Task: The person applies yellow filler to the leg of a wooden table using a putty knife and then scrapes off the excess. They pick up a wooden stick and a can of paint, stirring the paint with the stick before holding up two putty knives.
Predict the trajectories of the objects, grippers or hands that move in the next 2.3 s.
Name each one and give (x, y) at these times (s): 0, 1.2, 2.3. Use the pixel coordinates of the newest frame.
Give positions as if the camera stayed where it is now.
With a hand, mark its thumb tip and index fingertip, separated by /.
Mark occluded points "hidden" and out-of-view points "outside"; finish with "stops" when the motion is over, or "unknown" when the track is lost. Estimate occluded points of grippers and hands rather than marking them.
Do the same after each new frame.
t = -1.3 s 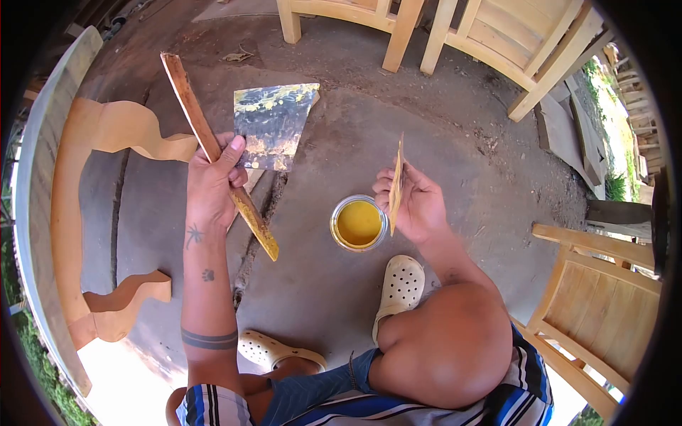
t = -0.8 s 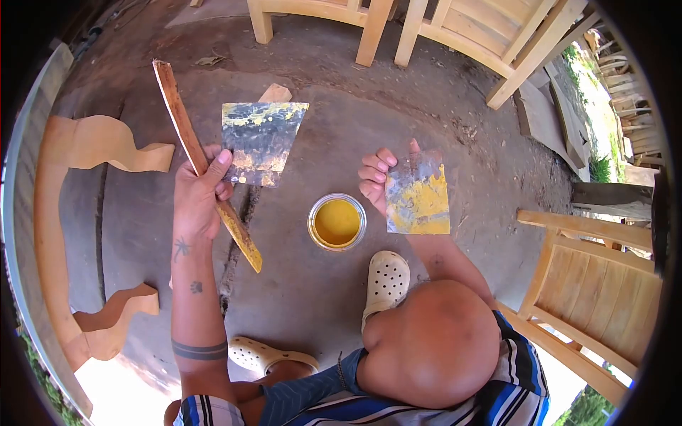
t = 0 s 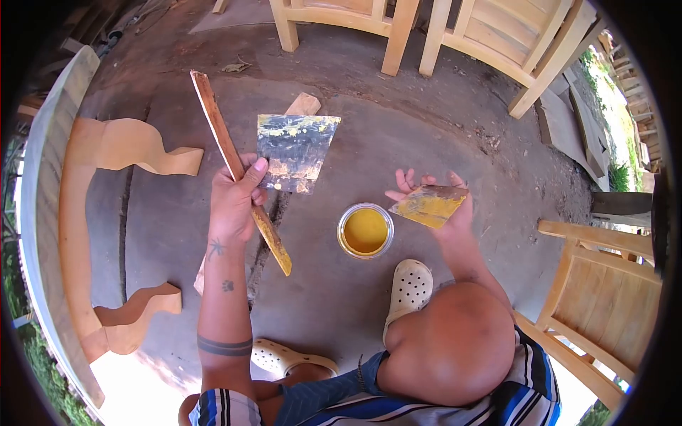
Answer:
wooden stick with yellow tip: (239, 175) (342, 127) (293, 267)
dark stained putty knife: (295, 150) (357, 188) (475, 159)
yellow-smeared putty knife: (430, 204) (327, 264) (416, 172)
left hand: (263, 159)/(261, 160) (332, 182)/(326, 178) (282, 255)/(283, 228)
right hand: (450, 176)/(438, 180) (354, 215)/(341, 207) (456, 162)/(447, 162)

